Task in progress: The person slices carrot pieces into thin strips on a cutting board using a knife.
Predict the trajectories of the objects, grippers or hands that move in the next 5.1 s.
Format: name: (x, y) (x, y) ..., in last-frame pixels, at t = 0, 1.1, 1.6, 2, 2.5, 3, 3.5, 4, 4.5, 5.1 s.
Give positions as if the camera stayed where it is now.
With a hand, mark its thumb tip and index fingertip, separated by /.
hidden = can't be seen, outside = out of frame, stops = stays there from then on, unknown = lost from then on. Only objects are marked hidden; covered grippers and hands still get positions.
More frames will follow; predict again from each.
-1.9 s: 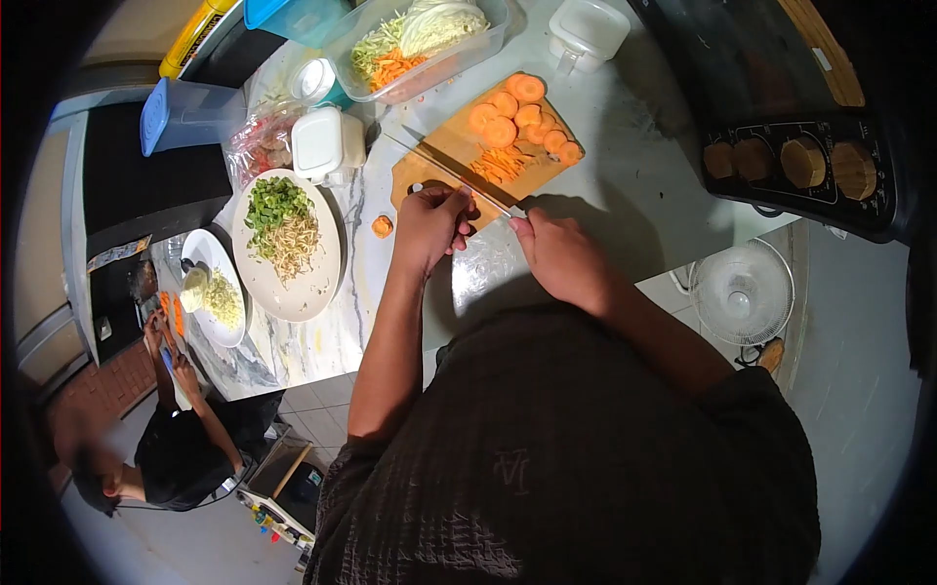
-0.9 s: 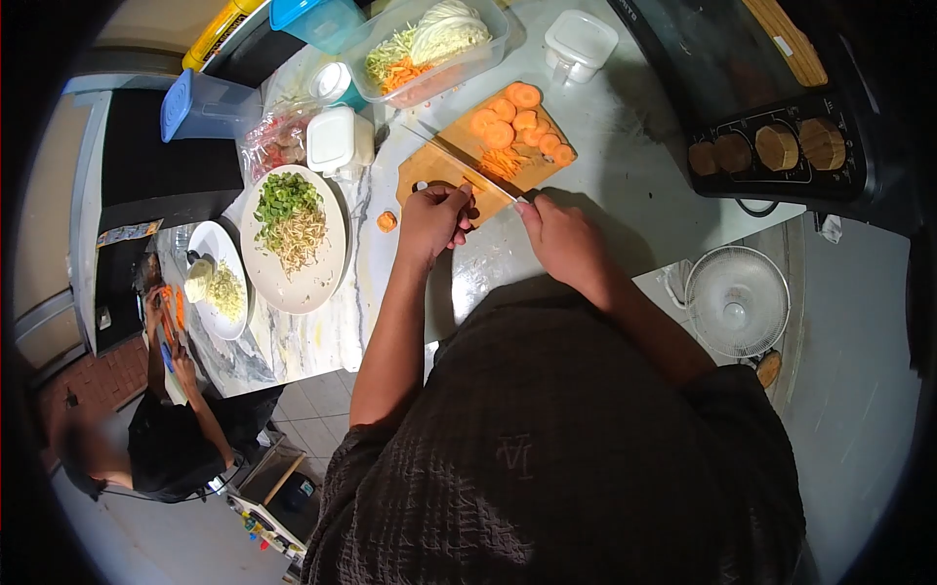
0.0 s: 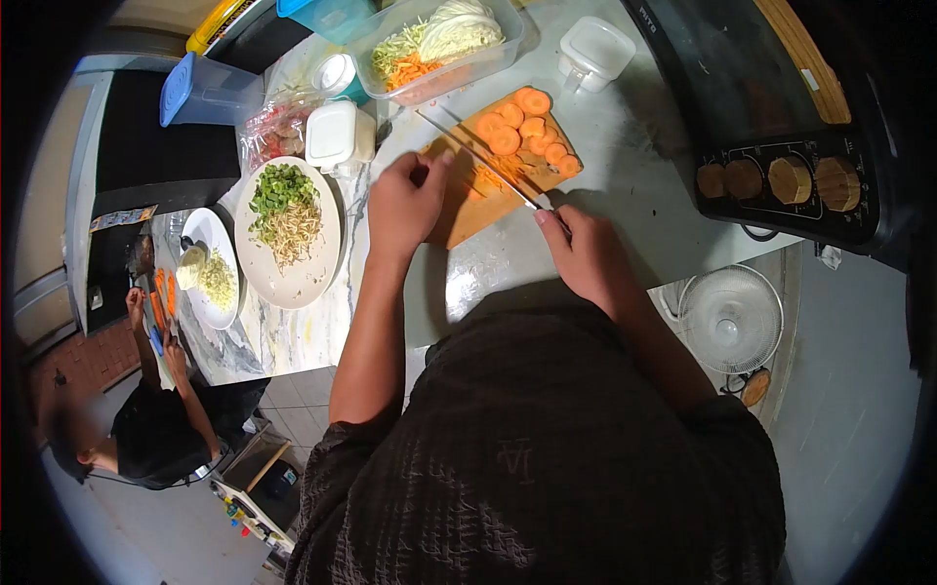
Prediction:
kitchen knife: (492, 171) (478, 192) (479, 192) (470, 187) (473, 192) (470, 189) (466, 187) (481, 184) (496, 176) (478, 185)
left hand: (451, 163)/(435, 180) (467, 191)/(470, 206) (469, 192)/(467, 205) (469, 191)/(468, 204) (470, 192)/(468, 202) (468, 192)/(469, 201) (470, 193)/(466, 205) (469, 191)/(467, 205) (463, 188)/(460, 213) (467, 192)/(468, 212)
right hand: (540, 218)/(562, 237) (520, 236)/(533, 254) (521, 235)/(535, 254) (515, 232)/(531, 251) (519, 231)/(533, 248) (514, 231)/(532, 247) (506, 225)/(526, 244) (523, 229)/(545, 243) (534, 219)/(561, 230) (525, 224)/(542, 245)

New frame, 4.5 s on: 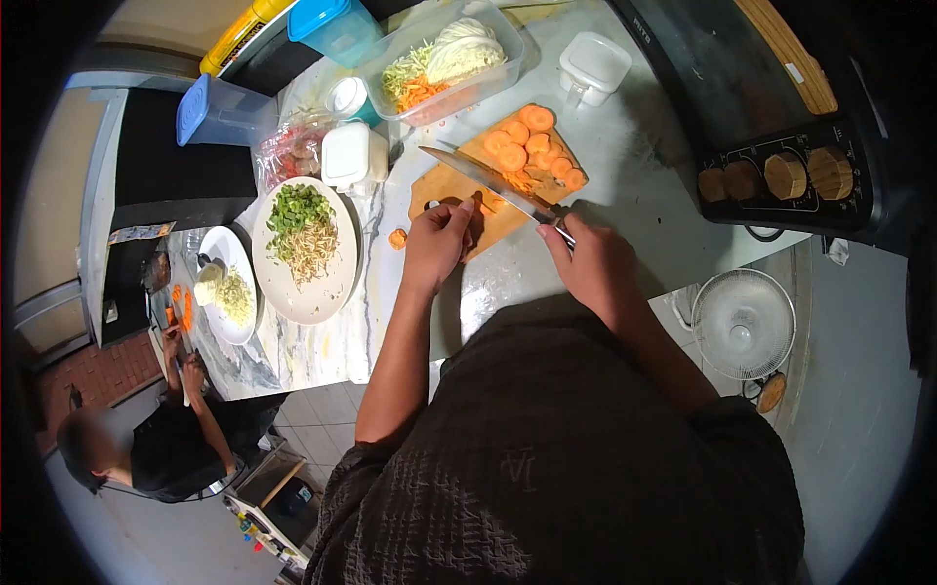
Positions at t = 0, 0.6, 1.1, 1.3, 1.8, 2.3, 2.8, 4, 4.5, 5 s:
kitchen knife: (505, 192) (488, 200) stops
right hand: (543, 231)/(569, 241) (534, 236)/(552, 257) (526, 236)/(541, 259) (525, 236)/(539, 259) (519, 239)/(537, 257) (513, 234)/(533, 252) (519, 239)/(540, 255) stops

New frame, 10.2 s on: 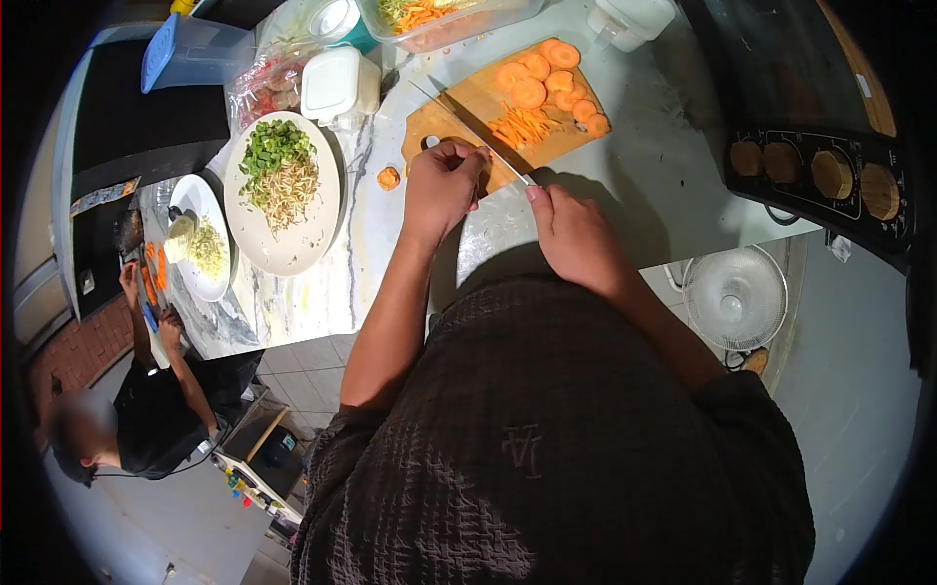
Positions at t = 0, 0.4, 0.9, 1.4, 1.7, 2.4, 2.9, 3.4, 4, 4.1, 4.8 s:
kitchen knife: (486, 146) (484, 145) (485, 142) (494, 144) (503, 132) (488, 142) (482, 147) (482, 145) (480, 137) (488, 144) (490, 137)

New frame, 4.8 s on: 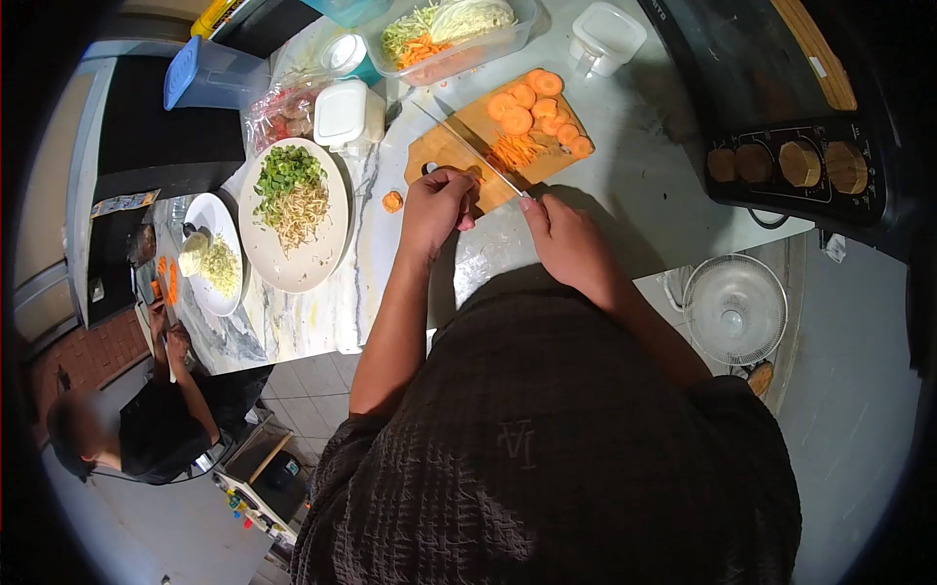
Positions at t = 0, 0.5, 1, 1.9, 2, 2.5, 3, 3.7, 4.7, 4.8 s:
kitchen knife: (483, 161) (472, 172) (475, 177) (483, 172) (482, 165) (515, 155) (531, 174) (572, 157) (594, 152) (578, 150)
left hand: (470, 175)/(474, 192) (474, 179)/(474, 194) (475, 181)/(474, 194) (476, 177)/(475, 194) (477, 177)/(476, 195) (471, 167)/(469, 174) (502, 142)/(473, 135) (471, 139)/(460, 142) (481, 114)/(477, 111) (440, 130)/(436, 129)
right hand: (526, 201)/(544, 223) (520, 210)/(538, 229) (518, 211)/(539, 223) (533, 209)/(555, 227) (534, 206)/(556, 223) (553, 195)/(578, 200) (554, 204)/(581, 205) (602, 202)/(609, 223) (621, 194)/(617, 217) (609, 196)/(608, 221)

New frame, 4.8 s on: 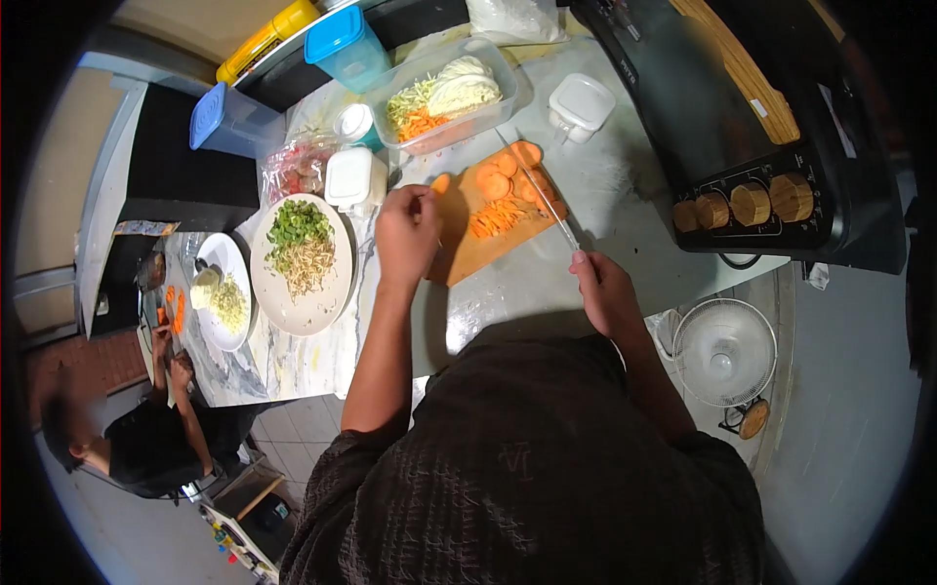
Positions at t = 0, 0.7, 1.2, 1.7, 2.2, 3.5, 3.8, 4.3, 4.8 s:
kitchen knife: (553, 214) (498, 242) (503, 235) (487, 235) (478, 233) (484, 234) (488, 228) (477, 234) (476, 235)
round carrot slice: (441, 184) (433, 249) (459, 236) (472, 234) stops
left hand: (433, 198)/(431, 196) (421, 254)/(415, 252) (449, 229)/(434, 238) (467, 231)/(462, 255) stops
right hand: (580, 253)/(581, 276) (532, 273)/(546, 290) (536, 270)/(547, 286) (522, 268)/(535, 282) (512, 268)/(525, 280) (518, 271)/(534, 280) (519, 269)/(534, 279) (507, 274)/(523, 282) (506, 276)/(523, 282)

